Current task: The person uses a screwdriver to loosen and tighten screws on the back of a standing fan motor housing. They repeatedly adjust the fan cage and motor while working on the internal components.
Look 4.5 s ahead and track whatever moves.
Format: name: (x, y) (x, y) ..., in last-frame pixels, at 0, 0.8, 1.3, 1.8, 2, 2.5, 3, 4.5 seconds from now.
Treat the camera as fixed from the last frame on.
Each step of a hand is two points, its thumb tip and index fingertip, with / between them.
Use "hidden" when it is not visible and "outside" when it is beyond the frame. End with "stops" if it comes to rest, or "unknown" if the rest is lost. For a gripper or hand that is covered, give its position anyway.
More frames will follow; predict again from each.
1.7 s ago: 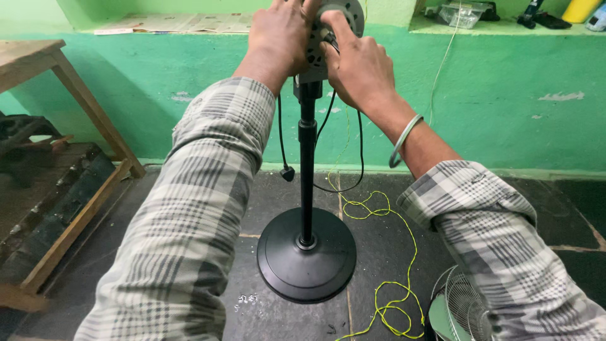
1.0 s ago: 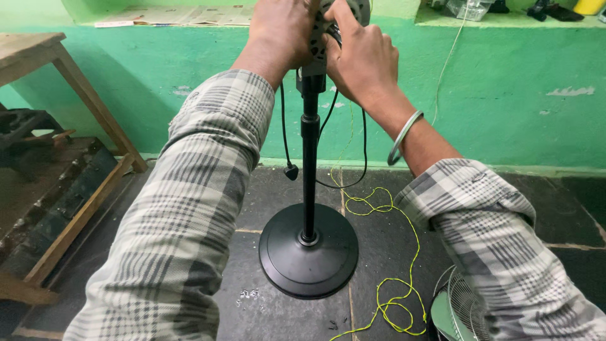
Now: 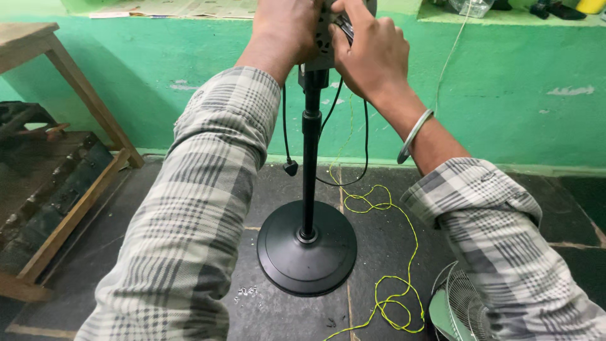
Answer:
left hand: (316, 39)/(313, 16) (317, 38)/(313, 12) (318, 35)/outside (314, 40)/outside (317, 38)/outside (314, 40)/outside (307, 40)/outside (322, 38)/outside

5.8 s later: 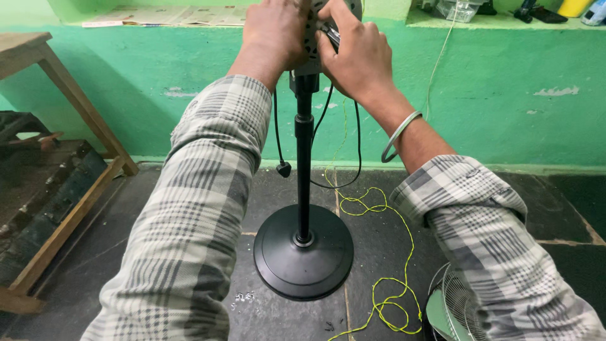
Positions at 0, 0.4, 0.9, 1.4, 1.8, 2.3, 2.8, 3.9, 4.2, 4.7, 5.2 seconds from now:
small metal hand tool with dark handle: (330, 35) (330, 33) (331, 32) (331, 35) (339, 37) (344, 39) (339, 29) (333, 23) (341, 14) (331, 22) (326, 23)
left hand: (305, 43)/(301, 5) (300, 43)/(301, 6) (301, 43)/(302, 4) (308, 40)/outside (298, 45)/outside (300, 43)/outside (302, 38)/outside (301, 37)/outside (297, 36)/outside (305, 37)/outside (304, 40)/outside
right hand: (319, 33)/(324, 13) (318, 32)/(323, 13) (318, 32)/(324, 12) (317, 34)/(324, 16) (325, 37)/(332, 17) (331, 37)/(334, 21) (327, 30)/(333, 14) (323, 26)/(331, 9) (326, 25)/(335, 8) (320, 28)/(330, 16) (320, 31)/(329, 14)

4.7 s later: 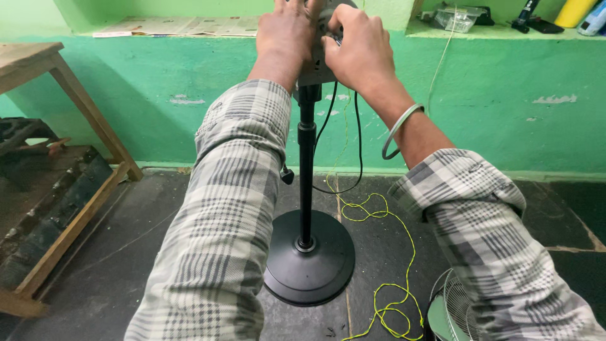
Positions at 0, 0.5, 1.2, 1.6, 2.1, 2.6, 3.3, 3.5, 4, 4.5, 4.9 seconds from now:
small metal hand tool with dark handle: (336, 37) (331, 38) (338, 37) (342, 49) (346, 46) (345, 46) (335, 41) (334, 43) (340, 48) (348, 34) (337, 53)
left hand: (310, 51)/outside (309, 53)/(311, 0) (305, 54)/(311, 2) (305, 53)/(313, 1) (303, 54)/outside (304, 53)/outside (308, 56)/outside stops
right hand: (325, 43)/(335, 32) (325, 45)/(334, 30) (333, 43)/(331, 25) (331, 53)/(331, 33) (338, 41)/(332, 30) (337, 43)/(333, 28) (332, 46)/(337, 30) (333, 49)/(339, 34) (331, 54)/(334, 33) (339, 42)/(337, 23) (330, 54)/(331, 35)

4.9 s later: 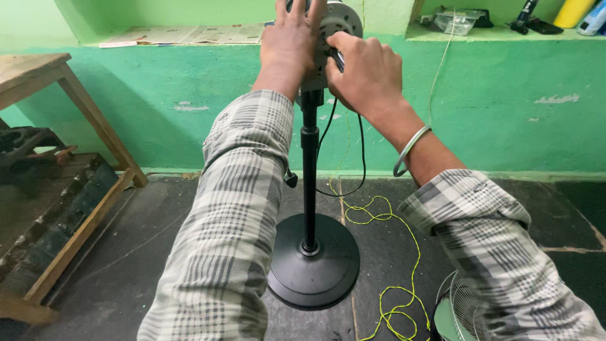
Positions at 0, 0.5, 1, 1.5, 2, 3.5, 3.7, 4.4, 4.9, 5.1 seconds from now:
small metal hand tool with dark handle: (337, 60) (337, 55) (337, 44) (331, 66) (341, 47) (348, 64) (348, 61) (350, 44) (347, 48) (347, 40)
right hand: (330, 61)/(331, 42) (330, 58)/(331, 40) (332, 50)/(332, 36) (321, 65)/(328, 47) (331, 51)/(332, 37) (344, 68)/(347, 45) (341, 66)/(348, 44) (344, 47)/(345, 33) stops

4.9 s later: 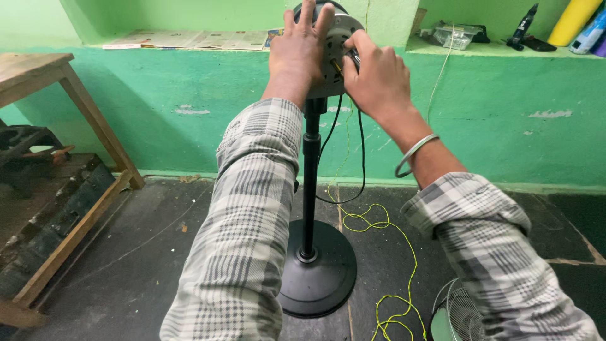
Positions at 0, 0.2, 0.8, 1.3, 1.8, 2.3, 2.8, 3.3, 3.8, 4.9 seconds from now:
small metal hand tool with dark handle: (353, 59) (354, 51) (352, 67) (358, 56) (350, 64) (353, 84) (358, 68) (357, 73) (353, 59) (362, 64)
right hand: (347, 61)/(350, 46) (350, 58)/(352, 44) (345, 67)/(347, 50) (351, 61)/(349, 45) (353, 64)/(347, 52) (346, 87)/(348, 49) (359, 79)/(349, 48) (348, 84)/(345, 49) (357, 78)/(350, 45) (362, 80)/(349, 49)

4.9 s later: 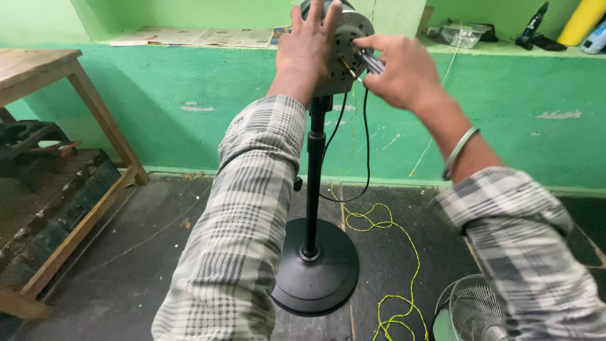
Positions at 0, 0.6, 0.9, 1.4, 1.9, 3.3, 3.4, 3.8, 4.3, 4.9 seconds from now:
small metal hand tool with dark handle: (370, 62) (360, 73) (359, 71) (355, 77) (364, 64) (360, 60) (355, 69) (362, 77) (371, 70) (362, 59)
left hand: (322, 75)/(335, 6) (318, 64)/(336, 2) (314, 57)/(339, 7) (320, 57)/(344, 9) (317, 56)/(339, 12) (316, 41)/(339, 7) (316, 39)/(341, 3) (317, 34)/(339, 1) (316, 37)/(340, 1) (316, 42)/outside
right hand: (370, 78)/(358, 45) (362, 85)/(354, 47) (361, 85)/(351, 50) (354, 90)/(346, 53) (364, 81)/(354, 44) (362, 77)/(354, 44) (355, 80)/(352, 44) (357, 83)/(356, 51) (359, 75)/(365, 51) (355, 61)/(363, 49)

